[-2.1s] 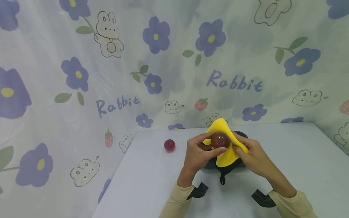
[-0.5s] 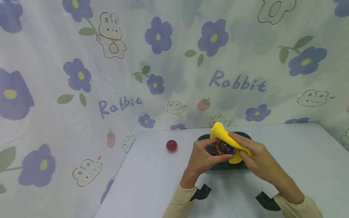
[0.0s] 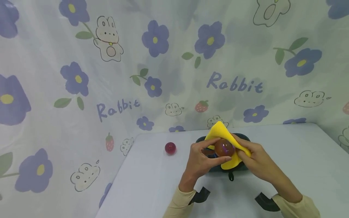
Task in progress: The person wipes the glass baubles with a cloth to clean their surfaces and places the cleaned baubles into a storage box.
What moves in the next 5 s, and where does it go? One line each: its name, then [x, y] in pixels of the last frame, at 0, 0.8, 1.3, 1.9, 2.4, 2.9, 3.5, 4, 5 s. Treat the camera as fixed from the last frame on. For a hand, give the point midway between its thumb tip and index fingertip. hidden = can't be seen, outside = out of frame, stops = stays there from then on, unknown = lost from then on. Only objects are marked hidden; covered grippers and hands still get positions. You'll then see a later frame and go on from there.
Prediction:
amber glass bauble: [224, 148] [220, 143] [220, 144] [223, 149] [226, 150] [224, 147] [220, 142] [219, 144] [222, 151]
yellow cleaning cloth: [228, 139] [231, 143] [232, 141] [228, 140] [229, 140] [229, 141] [230, 147] [232, 145] [225, 141]
left hand: [221, 149] [217, 142] [219, 144] [223, 150] [225, 152] [221, 148] [216, 141] [217, 144] [221, 155]

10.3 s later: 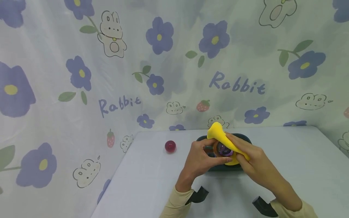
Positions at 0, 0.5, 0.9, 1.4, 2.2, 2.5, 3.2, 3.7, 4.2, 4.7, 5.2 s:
amber glass bauble: [223, 149] [223, 146] [221, 142] [217, 141] [221, 149] [226, 150] [221, 143] [219, 142] [218, 142] [222, 148] [226, 149]
yellow cleaning cloth: [225, 139] [228, 139] [230, 146] [230, 148] [227, 139] [228, 140] [231, 146] [233, 147] [233, 144] [228, 139] [230, 139]
left hand: [223, 151] [222, 147] [220, 143] [216, 141] [222, 150] [225, 152] [220, 144] [218, 140] [217, 142] [223, 149] [225, 150]

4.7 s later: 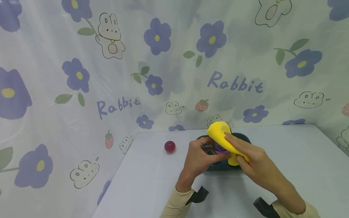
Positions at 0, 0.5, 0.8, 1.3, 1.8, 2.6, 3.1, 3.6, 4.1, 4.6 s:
yellow cleaning cloth: [226, 138] [227, 139] [229, 140] [230, 146] [232, 146] [226, 138] [226, 139] [227, 139] [230, 145] [232, 145]
left hand: [220, 148] [223, 149] [221, 148] [218, 143] [217, 141] [219, 146] [223, 151] [221, 148] [218, 143] [218, 141]

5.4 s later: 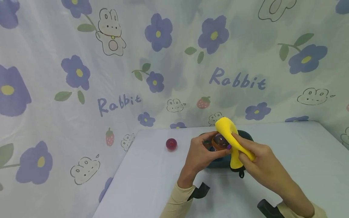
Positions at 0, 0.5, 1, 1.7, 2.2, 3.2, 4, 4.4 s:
left hand: [221, 142] [225, 147] [227, 148] [220, 140] [218, 138] [222, 147] [222, 147] [220, 141]

